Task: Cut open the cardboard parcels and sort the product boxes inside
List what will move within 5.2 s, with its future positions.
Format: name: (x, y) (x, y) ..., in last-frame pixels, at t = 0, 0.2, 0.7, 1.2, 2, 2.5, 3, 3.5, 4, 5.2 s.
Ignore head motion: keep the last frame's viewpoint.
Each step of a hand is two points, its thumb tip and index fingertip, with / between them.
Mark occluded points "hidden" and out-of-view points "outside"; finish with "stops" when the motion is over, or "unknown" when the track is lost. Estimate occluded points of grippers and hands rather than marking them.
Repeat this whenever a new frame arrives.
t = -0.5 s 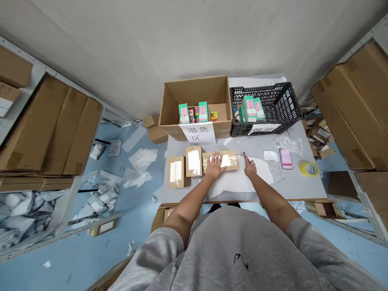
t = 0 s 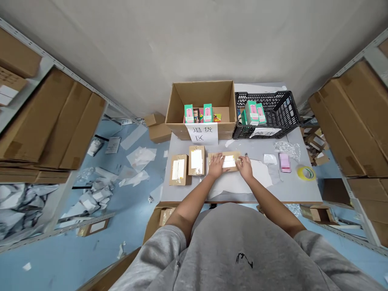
left hand: (229, 168)/(225, 156) (220, 171)/(219, 160) (218, 167)/(218, 159) (220, 166)/(217, 154) (218, 152)/(216, 147) (218, 161)/(217, 149) (211, 155)/(214, 147) (218, 160)/(218, 150) (220, 155)/(219, 153) (225, 170)/(226, 171)
right hand: (237, 161)/(238, 157) (234, 167)/(237, 159) (235, 170)/(237, 173) (234, 177)/(233, 161) (232, 163)/(235, 152) (245, 158)/(246, 149) (242, 161)/(245, 151) (243, 168)/(243, 150) (242, 163)/(240, 151) (236, 179)/(238, 155)

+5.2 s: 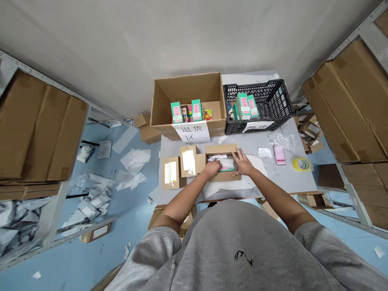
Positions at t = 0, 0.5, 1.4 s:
left hand: (219, 168)/(221, 169) (222, 169)/(224, 163) (220, 169)/(218, 158)
right hand: (231, 176)/(231, 151) (232, 164)/(226, 155) (234, 157)/(229, 150)

